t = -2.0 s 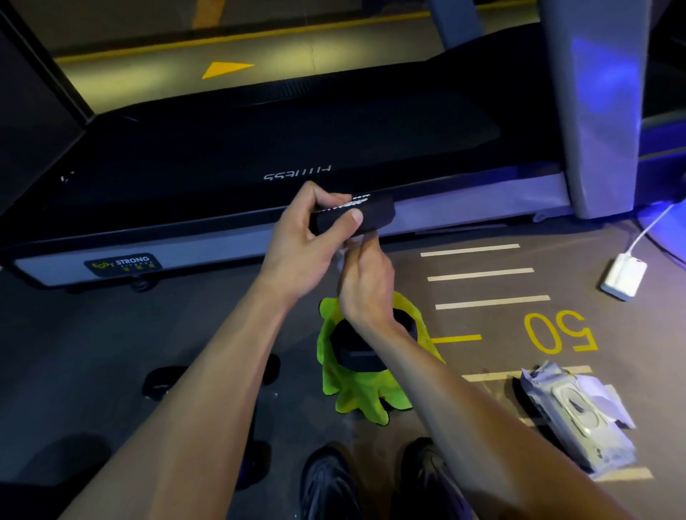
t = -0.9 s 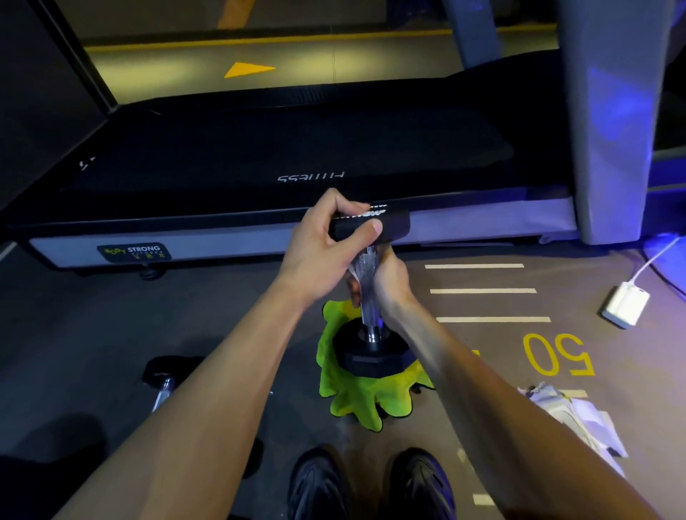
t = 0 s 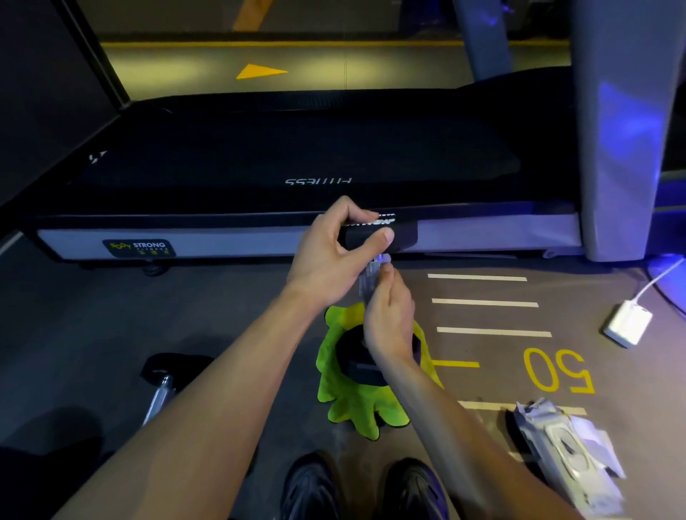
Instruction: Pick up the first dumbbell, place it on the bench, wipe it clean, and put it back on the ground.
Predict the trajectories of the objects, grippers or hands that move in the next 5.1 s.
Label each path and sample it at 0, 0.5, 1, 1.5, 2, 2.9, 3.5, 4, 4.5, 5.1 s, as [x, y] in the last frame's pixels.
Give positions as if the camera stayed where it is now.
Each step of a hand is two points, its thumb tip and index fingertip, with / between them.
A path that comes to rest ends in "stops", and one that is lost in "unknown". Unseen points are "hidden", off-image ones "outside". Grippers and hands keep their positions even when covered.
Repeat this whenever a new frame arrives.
white wet wipe: [372, 276] [365, 283] [362, 292] [364, 311] [402, 292] [398, 298] [365, 301] [365, 293] [364, 307] [371, 328]
right hand: [390, 264]/[366, 269] [380, 267]/[366, 282] [375, 256]/[362, 281] [385, 271]/[369, 297] [430, 239]/[418, 275] [402, 285]/[383, 292] [358, 311]/[365, 311] [348, 305]/[359, 307] [379, 271]/[359, 282] [375, 335]/[384, 314]

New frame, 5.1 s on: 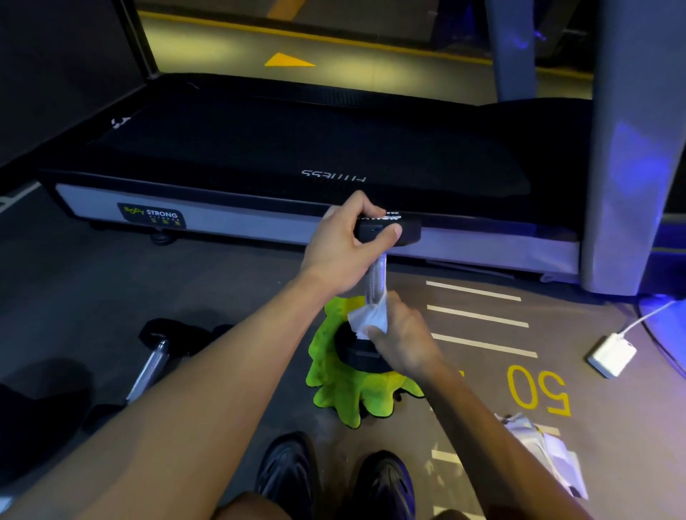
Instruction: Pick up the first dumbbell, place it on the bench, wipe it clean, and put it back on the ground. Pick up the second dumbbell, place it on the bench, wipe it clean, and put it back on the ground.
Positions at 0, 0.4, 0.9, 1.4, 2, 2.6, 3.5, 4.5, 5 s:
small black dumbbell with faceted heads: [376, 289] [370, 299] [371, 306] [369, 305] [365, 312] [374, 304] [254, 333] [277, 383] [277, 383]
white wet wipe: [369, 318] [379, 327] [383, 332] [387, 319] [375, 305] [375, 320] [325, 372] [302, 410] [295, 403]
left hand: [401, 225]/[381, 223] [405, 232]/[385, 227] [400, 242]/[381, 233] [399, 239]/[381, 229] [392, 252]/[376, 241] [392, 267]/[364, 213] [255, 304]/[263, 321] [270, 371]/[268, 374] [227, 365]/[226, 375]
right hand: [372, 326]/[382, 308] [369, 344]/[367, 325] [382, 349]/[362, 329] [378, 318]/[382, 332] [386, 271]/[368, 303] [358, 329]/[361, 309] [325, 379]/[320, 352] [300, 405]/[306, 422] [292, 391]/[296, 412]

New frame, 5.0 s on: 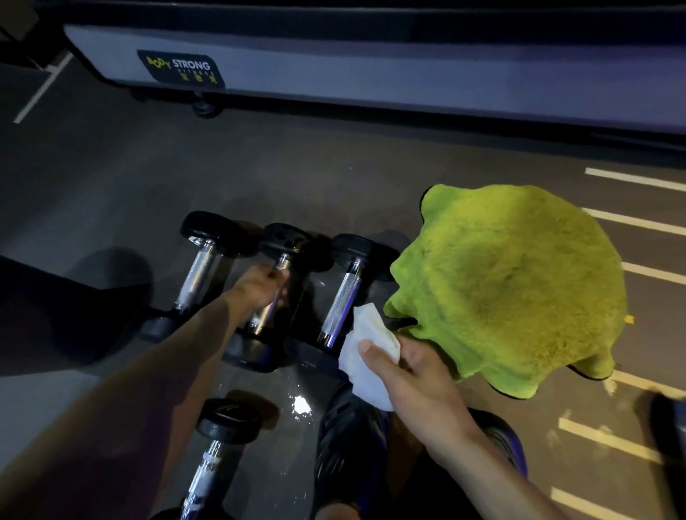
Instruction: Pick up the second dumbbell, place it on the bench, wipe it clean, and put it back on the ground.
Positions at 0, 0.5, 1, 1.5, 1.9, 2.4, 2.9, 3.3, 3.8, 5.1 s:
larger black dumbbell with round heads: [269, 297] [267, 305] outside outside [649, 56] outside outside outside outside outside
white wet wipe: [368, 355] [403, 349] outside [663, 157] [621, 161] [671, 173] [672, 163] [612, 221] [570, 201] outside
left hand: [283, 274]/[281, 287] [285, 267]/[287, 271] outside/[678, 9] outside outside outside unknown
right hand: [363, 340]/[368, 365] [401, 330]/[449, 381] outside [632, 160]/[656, 218] [601, 192]/[618, 205] [652, 201]/[608, 213] [656, 135]/outside [602, 248]/[576, 244] [568, 218]/[554, 232] outside

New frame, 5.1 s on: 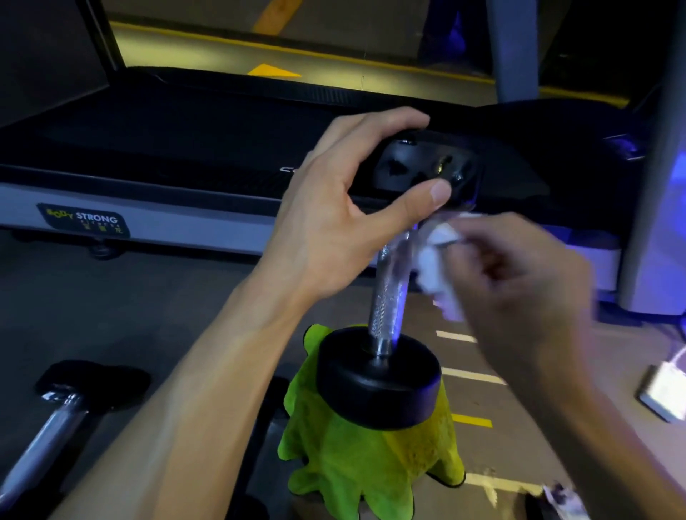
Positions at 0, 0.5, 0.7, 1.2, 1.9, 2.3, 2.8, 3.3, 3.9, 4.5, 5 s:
larger black dumbbell with round heads: [391, 287] [384, 272] [382, 276] [374, 274] [383, 281] [388, 289] [395, 288] [389, 288] [379, 286] [368, 282] [370, 283]
white wet wipe: [437, 268] [375, 306] [375, 233] [373, 232] [376, 229] [376, 236] [388, 340] [391, 345] [372, 287] [384, 274] [390, 257]
left hand: [436, 186]/[419, 123] [410, 171]/[397, 122] [364, 132]/[393, 114] [350, 140]/[374, 117] [378, 147]/[403, 121] [381, 153]/[407, 126] [412, 168]/[423, 133] [402, 172]/[408, 137] [375, 163]/[381, 132] [353, 159]/[361, 126] [356, 165]/[363, 131]
right hand: [455, 248]/[433, 241] [367, 329]/[347, 312] [384, 244]/[375, 226] [390, 271]/[372, 240] [384, 253]/[374, 249] [385, 266]/[367, 251] [398, 350]/[368, 340] [387, 360]/[394, 366] [364, 303]/[358, 296] [374, 272]/[377, 282] [379, 243]/[376, 247]

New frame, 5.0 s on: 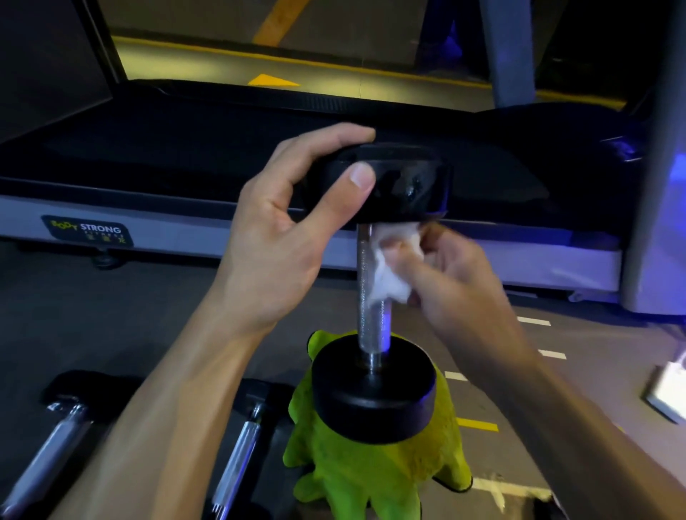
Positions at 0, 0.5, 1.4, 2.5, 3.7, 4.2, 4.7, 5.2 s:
larger black dumbbell with round heads: [374, 289] [375, 290] [364, 293] [368, 289] [372, 297] [360, 307] stops
white wet wipe: [392, 263] [399, 303] [422, 331] [372, 342] [390, 352] [366, 367] [363, 350] [360, 269]
left hand: [358, 174]/[364, 141] [358, 174]/[361, 142] [339, 174]/[350, 142] [346, 172]/[353, 145] [400, 190]/[363, 149] [381, 205]/[326, 154] [376, 201]/[327, 154] [381, 201]/[336, 154]
right hand: [382, 249]/[379, 253] [381, 314]/[397, 310] [410, 315]/[425, 306] [366, 333]/[361, 325] [387, 349]/[393, 384] [376, 364]/[367, 373] [372, 350]/[343, 352] [376, 250]/[362, 275]

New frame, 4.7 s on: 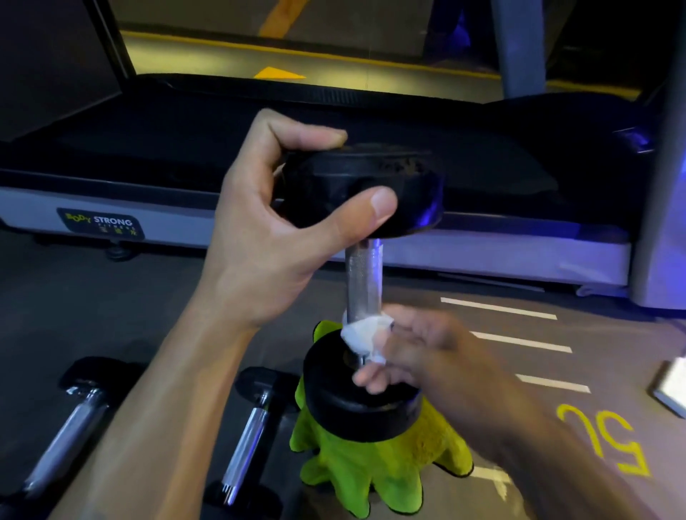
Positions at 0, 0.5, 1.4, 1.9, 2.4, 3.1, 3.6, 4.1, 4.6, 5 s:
larger black dumbbell with round heads: [364, 289] [368, 294] [402, 284] [390, 272] [380, 273] [388, 277] stops
white wet wipe: [367, 336] [364, 257] [396, 300] [390, 239] [389, 280] [399, 296] [410, 325] [357, 346] [439, 335] [436, 304]
left hand: [379, 189]/[331, 144] [384, 189]/[341, 144] [444, 221]/[397, 142] [412, 197]/[372, 140] [384, 195]/[350, 141] [389, 196]/[360, 142] [409, 202]/[376, 145] [404, 193]/[367, 140] [410, 193]/[375, 139] [415, 196]/[377, 138]
right hand: [375, 337]/[347, 338] [379, 239]/[366, 263] [387, 305]/[379, 298] [388, 249]/[372, 245] [380, 253]/[365, 294] [394, 281]/[376, 316] [403, 334]/[393, 308] [345, 401]/[333, 358] [457, 317]/[421, 312] [446, 269]/[425, 281]

